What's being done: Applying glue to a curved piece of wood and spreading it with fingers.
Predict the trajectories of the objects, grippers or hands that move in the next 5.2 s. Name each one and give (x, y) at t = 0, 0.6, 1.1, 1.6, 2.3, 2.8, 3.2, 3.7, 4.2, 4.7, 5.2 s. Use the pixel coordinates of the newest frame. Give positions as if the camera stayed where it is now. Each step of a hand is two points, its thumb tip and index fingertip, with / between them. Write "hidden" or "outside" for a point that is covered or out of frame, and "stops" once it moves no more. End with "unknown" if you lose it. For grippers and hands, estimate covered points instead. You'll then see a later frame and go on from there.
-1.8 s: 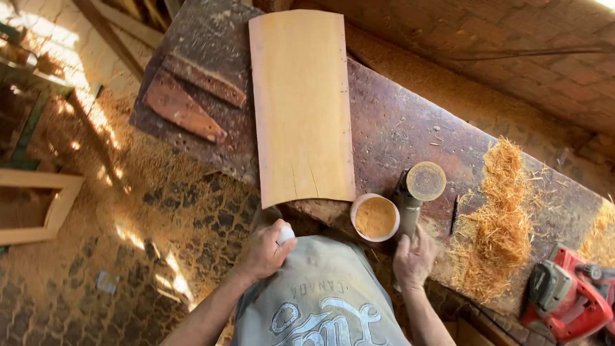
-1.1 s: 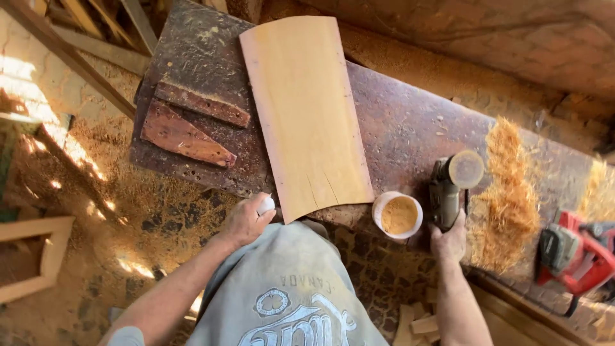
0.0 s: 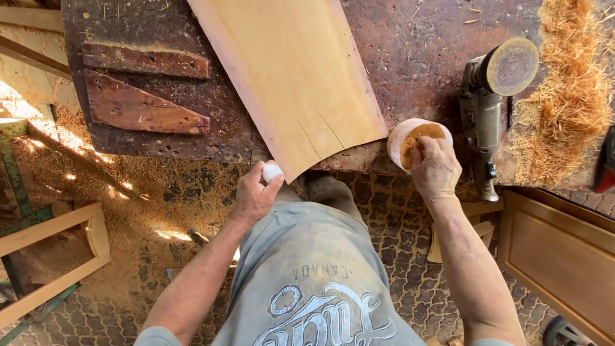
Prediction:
small white glue bottle: (272, 172) (275, 158) (290, 103) (286, 99) (285, 98) (288, 97) (286, 95) stops
left hand: (282, 176)/(275, 170) (285, 159)/(278, 153) (298, 104)/(287, 86) (295, 101)/(284, 86) (296, 101)/(282, 80) (297, 99)/(285, 78) stops
right hand: (414, 148)/(417, 145) (405, 146)/(414, 141) (424, 155)/(428, 154) (340, 146)/(346, 136) (290, 164)/(320, 124) (303, 184)/(314, 146) (411, 168)/(417, 165) (347, 152)/(350, 148) (313, 177)/(348, 141) (281, 200)/(292, 155) (285, 199)/(288, 152)

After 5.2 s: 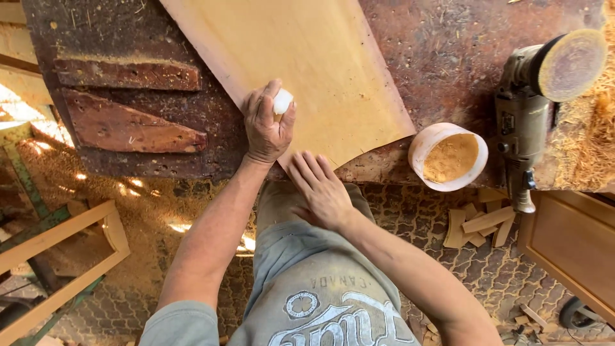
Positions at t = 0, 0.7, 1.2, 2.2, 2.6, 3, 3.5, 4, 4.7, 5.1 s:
small white glue bottle: (282, 102) (282, 103) (280, 100) (275, 102) (228, 164) (242, 183) (274, 163) (278, 160) (295, 181) (305, 191)
left hand: (294, 103)/(278, 84) (296, 104)/(275, 81) (294, 102)/(277, 82) (288, 106)/(269, 86) (239, 170)/(235, 171) (255, 189)/(246, 175) (282, 167)/(275, 162) (284, 165)/(272, 174) (301, 186)/(288, 194) (310, 196)/(301, 200)
right hand: (291, 212)/(292, 163) (419, 170)/(422, 173) (312, 199)/(328, 159) (305, 209)/(325, 159) (282, 187)/(303, 139) (286, 147)/(309, 95) (347, 153)/(374, 120) (360, 156)/(381, 126) (357, 158)/(377, 129) (357, 159)/(376, 131)

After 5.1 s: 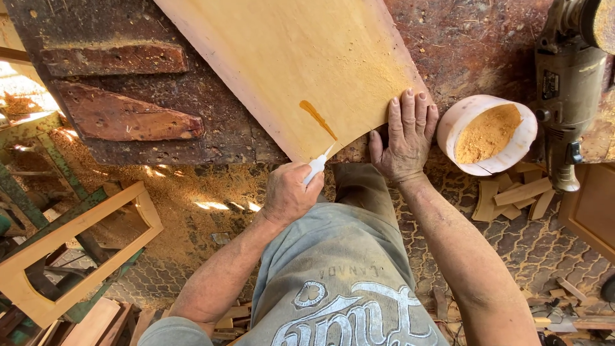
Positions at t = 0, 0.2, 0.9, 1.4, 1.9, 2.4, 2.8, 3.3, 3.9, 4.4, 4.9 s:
small white glue bottle: (315, 168) (319, 171) (325, 156) (346, 158) (328, 144) (303, 125) (340, 155) (307, 137) (314, 174) (315, 173) (282, 141)
left hand: (321, 174)/(311, 178) (324, 178)/(311, 186) (330, 164)/(319, 169) (348, 165)/(332, 171) (333, 150)/(321, 155) (309, 130)/(293, 142) (344, 160)/(330, 169) (314, 142)/(303, 155) (318, 180)/(304, 187) (318, 177)/(304, 186) (287, 147)/(273, 159)
right hand: (375, 132)/(396, 98) (375, 132)/(397, 98) (390, 135)/(406, 101) (394, 136)/(405, 104) (394, 138)/(405, 103) (393, 136)/(404, 103) (394, 136)/(404, 103) (394, 138)/(404, 105) (393, 135)/(403, 103) stops

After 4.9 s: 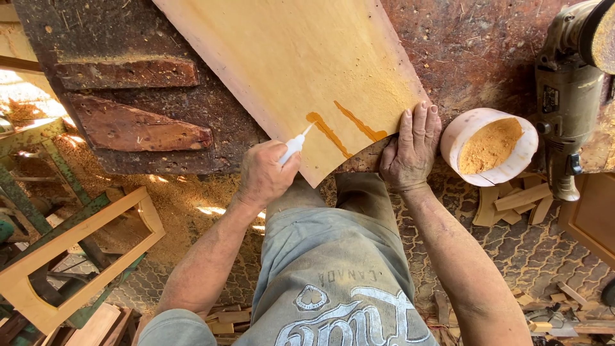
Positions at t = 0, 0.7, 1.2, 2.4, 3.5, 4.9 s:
curved light wooden panel: (298, 69) (298, 69) (298, 69) (298, 69) (298, 69) (236, 45)
small white glue bottle: (292, 148) (322, 142) (327, 144) (336, 151) (303, 204) (211, 250)
left hand: (297, 153)/(283, 165) (327, 148)/(315, 159) (332, 150)/(319, 157) (340, 157)/(328, 169) (308, 213)/(306, 203) (221, 264)/(223, 230)
right hand: (397, 140)/(408, 110) (398, 142)/(409, 111) (400, 144)/(411, 112) (397, 141)/(407, 110) (454, 199)/(460, 187) (337, 151)/(343, 119)

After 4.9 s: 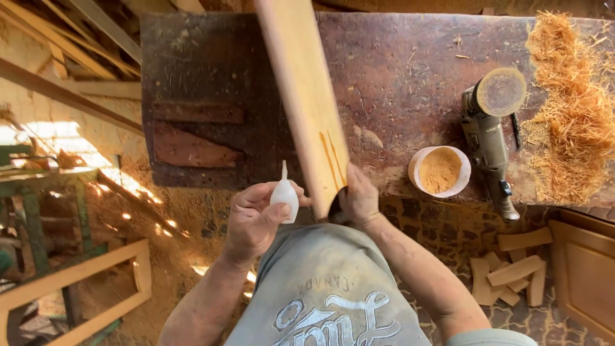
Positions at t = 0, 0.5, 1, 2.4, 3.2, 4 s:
curved light wooden panel: (306, 101) (388, 108) (372, 101) (364, 100) (370, 99) (335, 66)
small white glue bottle: (283, 199) (311, 187) (320, 198) (332, 140) (331, 144) (323, 142)
left hand: (288, 207)/(291, 188) (311, 195)/(317, 179) (322, 202)/(325, 190) (333, 140)/(331, 140) (332, 147)/(331, 147) (325, 142)/(328, 142)
right hand: (344, 184)/(349, 160) (332, 191)/(327, 195) (312, 181)/(307, 189) (437, 172)/(440, 173) (341, 204)/(376, 181) (305, 189)/(331, 161)

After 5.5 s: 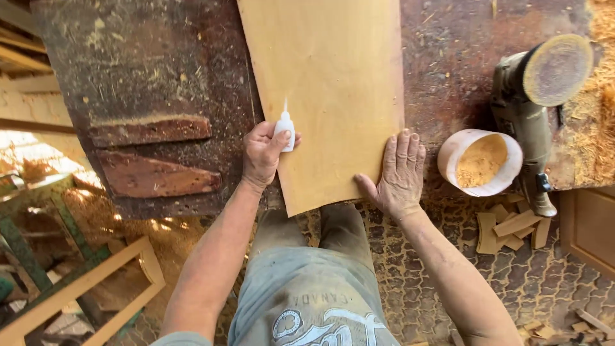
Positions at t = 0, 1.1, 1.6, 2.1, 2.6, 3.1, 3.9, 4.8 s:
curved light wooden panel: (327, 96) (330, 113) (295, 94) (290, 84) (295, 80) (312, 89) (312, 102) (313, 99)
small white glue bottle: (284, 132) (287, 134) (296, 135) (296, 133) (296, 133) (297, 134) (290, 137) (338, 167)
left hand: (286, 130)/(287, 127) (291, 133)/(292, 130) (299, 134)/(297, 137) (299, 133)/(299, 131) (301, 131)/(301, 128) (301, 135)/(300, 132) (298, 139)/(296, 132) (345, 172)/(329, 177)
right hand: (359, 176)/(396, 136) (286, 233)/(289, 193) (464, 170)/(465, 170) (435, 173)/(433, 179) (362, 180)/(392, 145) (345, 199)/(382, 160) (374, 173)/(406, 143) (385, 182)/(410, 157)

